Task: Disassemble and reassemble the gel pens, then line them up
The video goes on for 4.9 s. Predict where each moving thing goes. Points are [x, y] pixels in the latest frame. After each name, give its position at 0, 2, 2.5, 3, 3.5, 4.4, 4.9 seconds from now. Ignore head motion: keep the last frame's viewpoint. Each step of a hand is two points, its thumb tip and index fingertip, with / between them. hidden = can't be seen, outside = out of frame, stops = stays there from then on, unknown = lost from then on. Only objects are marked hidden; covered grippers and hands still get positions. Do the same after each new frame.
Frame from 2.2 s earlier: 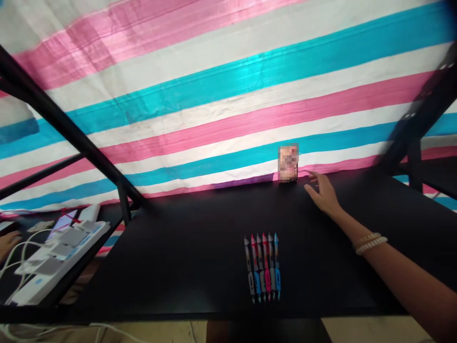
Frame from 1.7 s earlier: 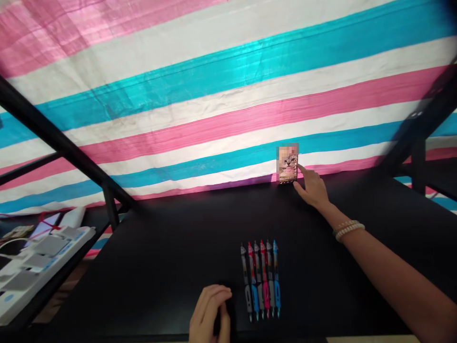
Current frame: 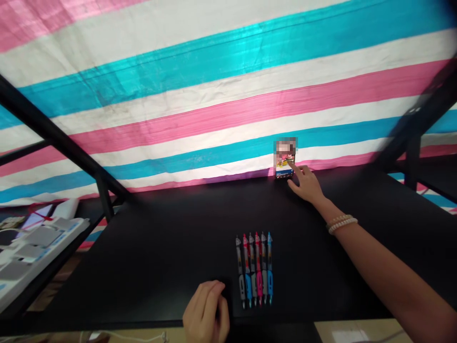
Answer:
gray gel pen: [240, 270] [242, 272] [256, 269] [253, 273] [252, 272] stops
left hand: [215, 291]/[226, 289] [230, 265]/[243, 270] [237, 269]/[242, 266] [232, 272]/[233, 272] [226, 272]/[229, 269] [222, 273]/[225, 270] [223, 272]/[225, 271]
right hand: [286, 178]/[289, 167] [289, 274]/[284, 262] [278, 260]/[284, 285] [275, 268]/[277, 281] [271, 273]/[273, 273] [280, 267]/[277, 276] [279, 267]/[282, 272]

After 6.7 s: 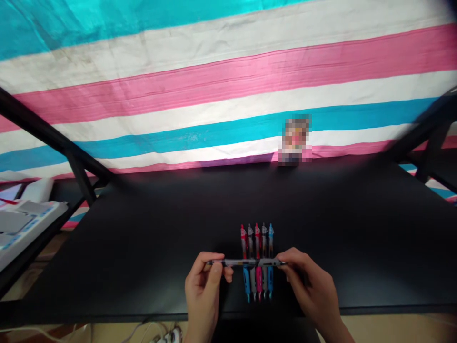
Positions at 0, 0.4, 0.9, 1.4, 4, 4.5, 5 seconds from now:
gray gel pen: [246, 262] [246, 265] [246, 266] [247, 263] [177, 271] [181, 270] [184, 268]
left hand: [217, 258]/[219, 260] [217, 259]/[220, 260] [217, 260]/[220, 259] [221, 259]/[223, 258] [193, 237]/[188, 221] [188, 232]/[184, 220] [184, 231]/[178, 221]
right hand: [283, 264]/[279, 265] [285, 266]/[280, 276] [280, 271]/[273, 273] [279, 263]/[277, 270] [289, 266]/[282, 278] [287, 165]/[314, 150] [288, 147]/[297, 142]

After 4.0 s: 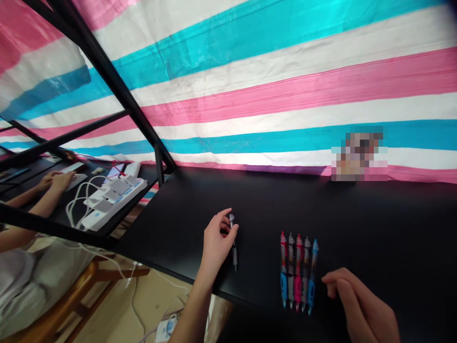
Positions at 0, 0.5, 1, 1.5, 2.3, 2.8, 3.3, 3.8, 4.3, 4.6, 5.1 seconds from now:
gray gel pen: [233, 242] [235, 243] [242, 234] stops
smartphone with lit screen: [357, 156] [357, 156] [353, 152] [407, 154] [408, 154] [406, 154] [407, 153] [407, 154] [414, 155] stops
left hand: [237, 225]/[233, 211] [232, 220]/[228, 210] [229, 218]/[224, 209] [230, 219]/[225, 210] [232, 220]/[227, 211] [232, 219]/[228, 211] [232, 220]/[227, 211] [231, 220]/[226, 210] [248, 246]/[260, 240] [267, 264]/[287, 268] [287, 267]/[296, 268]
right hand: [337, 281]/[325, 292] [345, 177]/[386, 166] [346, 158]/[360, 154] [395, 159]/[413, 157] [396, 161]/[416, 158] [392, 161]/[413, 157] [393, 162]/[417, 158] [396, 164]/[421, 160] [421, 212]/[402, 207] [334, 278]/[326, 273] [312, 287]/[309, 280]

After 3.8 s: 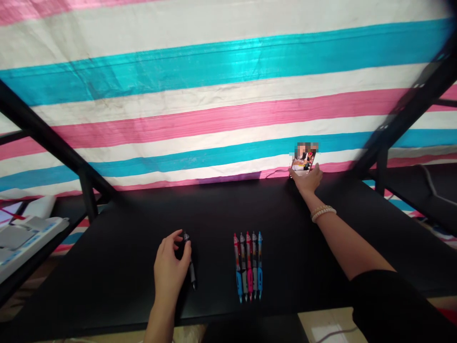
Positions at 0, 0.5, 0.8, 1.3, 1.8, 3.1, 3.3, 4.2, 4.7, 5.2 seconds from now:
pink gel pen with blue grip: [238, 266] [238, 266] [236, 266] [239, 271] [241, 276] [241, 279] [240, 278] [242, 276] [241, 272] [241, 271]
left hand: [187, 242]/[182, 233] [203, 263]/[213, 253] [225, 275]/[241, 271] [236, 270]/[245, 268] [228, 277]/[236, 273] [211, 280]/[213, 280] [210, 280]/[213, 280] [211, 279]/[212, 280] [199, 278]/[200, 275] [199, 278]/[199, 276]
right hand: [301, 168]/[311, 163] [309, 198]/[302, 197] [272, 265]/[266, 263] [258, 279]/[256, 275] [263, 270]/[264, 287] [270, 272]/[270, 287] [268, 271]/[268, 277] [268, 271]/[269, 277] [288, 267]/[286, 264] [288, 266]/[286, 263]

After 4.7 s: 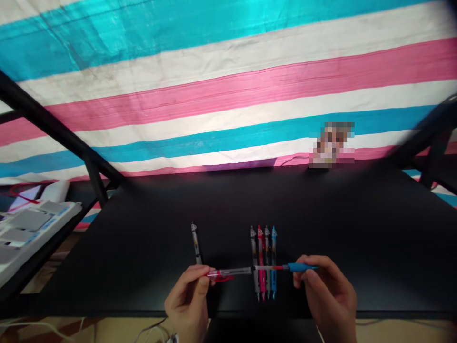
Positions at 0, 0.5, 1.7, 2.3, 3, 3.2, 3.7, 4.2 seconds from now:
pink gel pen with blue grip: [252, 271] [252, 271] [252, 275] [252, 275] [248, 274] [250, 278] [249, 280] [249, 277]
left hand: [206, 275]/[207, 272] [206, 275]/[206, 273] [216, 276]/[217, 275] [215, 276]/[216, 276] [212, 274]/[213, 274] [213, 276]/[213, 275] [213, 274]/[216, 278] [212, 268]/[216, 273]
right hand: [307, 268]/[305, 264] [308, 269]/[305, 265] [281, 287]/[282, 269] [283, 278]/[277, 261] [280, 276]/[277, 280] [282, 286]/[276, 281] [284, 278]/[287, 300] [281, 282]/[282, 297]

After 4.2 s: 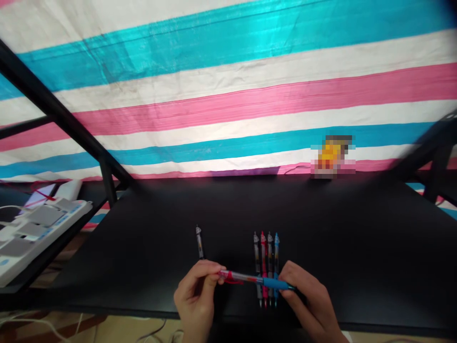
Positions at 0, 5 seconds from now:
pink gel pen with blue grip: [253, 279] [206, 250]
left hand: [217, 269]/[220, 273] [237, 272]/[258, 268]
right hand: [284, 287]/[285, 302] [332, 278]/[324, 269]

